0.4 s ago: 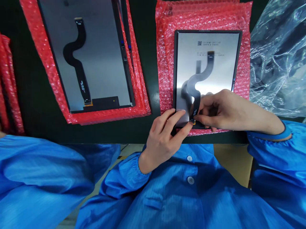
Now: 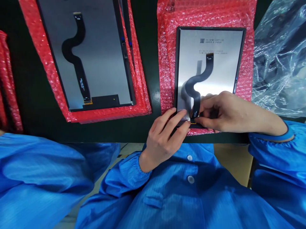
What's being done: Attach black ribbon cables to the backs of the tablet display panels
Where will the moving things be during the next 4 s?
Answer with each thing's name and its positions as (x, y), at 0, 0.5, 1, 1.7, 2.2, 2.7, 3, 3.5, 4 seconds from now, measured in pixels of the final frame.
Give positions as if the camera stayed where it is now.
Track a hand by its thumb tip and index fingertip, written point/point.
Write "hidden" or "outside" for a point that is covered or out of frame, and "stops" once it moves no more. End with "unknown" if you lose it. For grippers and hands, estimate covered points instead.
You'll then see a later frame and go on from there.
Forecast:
black S-shaped ribbon cable: (190, 87) (188, 86) (188, 87) (185, 87) (185, 87) (185, 87) (185, 87) (184, 79) (52, 60)
tablet display panel: (208, 75) (208, 75) (208, 75) (208, 75) (208, 75) (208, 75) (208, 75) (195, 84) (74, 62)
pink bubble wrap sleeve: (207, 71) (207, 71) (207, 71) (207, 71) (207, 71) (207, 71) (207, 71) (196, 83) (76, 62)
left hand: (186, 129)/(189, 123) (186, 137)/(191, 123) (170, 124)/(172, 114) (165, 110)/(164, 114) (166, 109)/(163, 108) (167, 84)/(165, 89) (166, 82)/(168, 86) (179, 75)/(149, 48) (45, 54)/outside
right hand: (197, 121)/(199, 125) (197, 119)/(202, 123) (191, 107)/(194, 111) (204, 77)/(202, 84) (207, 71)/(207, 83) (205, 73)/(204, 83) (204, 73)/(204, 84) (208, 72)/(204, 85) (203, 80)/(201, 89)

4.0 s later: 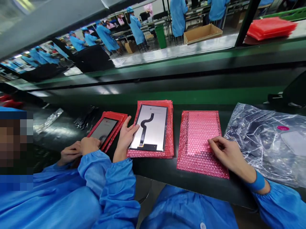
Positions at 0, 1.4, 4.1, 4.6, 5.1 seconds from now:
right hand: (210, 141)/(211, 148) (254, 135)/(253, 147) unknown

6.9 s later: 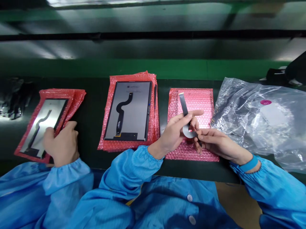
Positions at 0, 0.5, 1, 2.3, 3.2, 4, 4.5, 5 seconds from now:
black S-shaped ribbon cable: (186, 126) (194, 122) (191, 117) (199, 104) (196, 109) (205, 103) (205, 101) (199, 100)
left hand: (195, 114)/(204, 115) (204, 125)/(203, 125) (187, 112)/(188, 105) (200, 123)/(198, 116) (194, 123)/(193, 117) (181, 153)/(183, 154) (185, 158)/(183, 157) unknown
right hand: (198, 137)/(195, 143) (200, 136)/(197, 142) (201, 131)/(202, 140) (201, 124)/(202, 129) (195, 130)/(199, 132) (201, 118)/(203, 120) stops

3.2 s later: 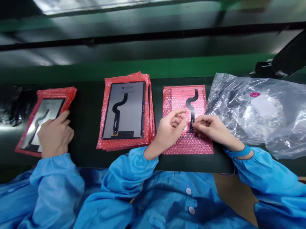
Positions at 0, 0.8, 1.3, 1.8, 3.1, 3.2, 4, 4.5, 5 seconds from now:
black S-shaped ribbon cable: (189, 106) (198, 99) (198, 98) (192, 97) (187, 98) (185, 99) (189, 96) (190, 96) (213, 84)
pink bubble wrap sleeve: (187, 119) (187, 119) (181, 120) hidden (180, 124) (182, 124) (185, 124) (181, 122) (185, 135)
left hand: (188, 119)/(187, 114) (178, 149)/(179, 150) (181, 153)/(180, 153) unknown
right hand: (189, 126)/(194, 128) (195, 114)/(198, 117) (196, 113)/(197, 116) (196, 116)/(196, 118) (194, 116)/(193, 117) (195, 115)/(193, 117) (197, 113)/(194, 115) (197, 113)/(195, 115) (208, 101)/(206, 104)

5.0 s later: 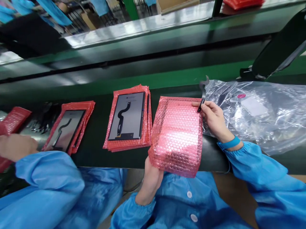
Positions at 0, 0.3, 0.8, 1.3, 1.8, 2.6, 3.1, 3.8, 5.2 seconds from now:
black S-shaped ribbon cable: (203, 90) (213, 86) (190, 91) (184, 95) (204, 87) (179, 123) (181, 127) (180, 130) (176, 130)
tablet display panel: (179, 139) (175, 146) (166, 155) (155, 167) (179, 133) (179, 129) stops
left hand: (164, 152)/(164, 147) (161, 168)/(161, 161) unknown
right hand: (199, 105)/(200, 108) (205, 101)/(206, 107) (196, 107)/(194, 109) (192, 110)/(193, 113) (200, 106)/(202, 108) (179, 147)/(183, 147) (180, 151)/(181, 152) (179, 151)/(182, 154) (180, 151)/(184, 154)

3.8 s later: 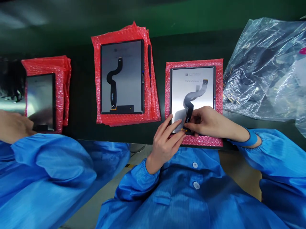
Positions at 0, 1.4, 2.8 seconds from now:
right hand: (186, 126)/(190, 129) (186, 126)/(191, 129) (187, 127)/(197, 134)

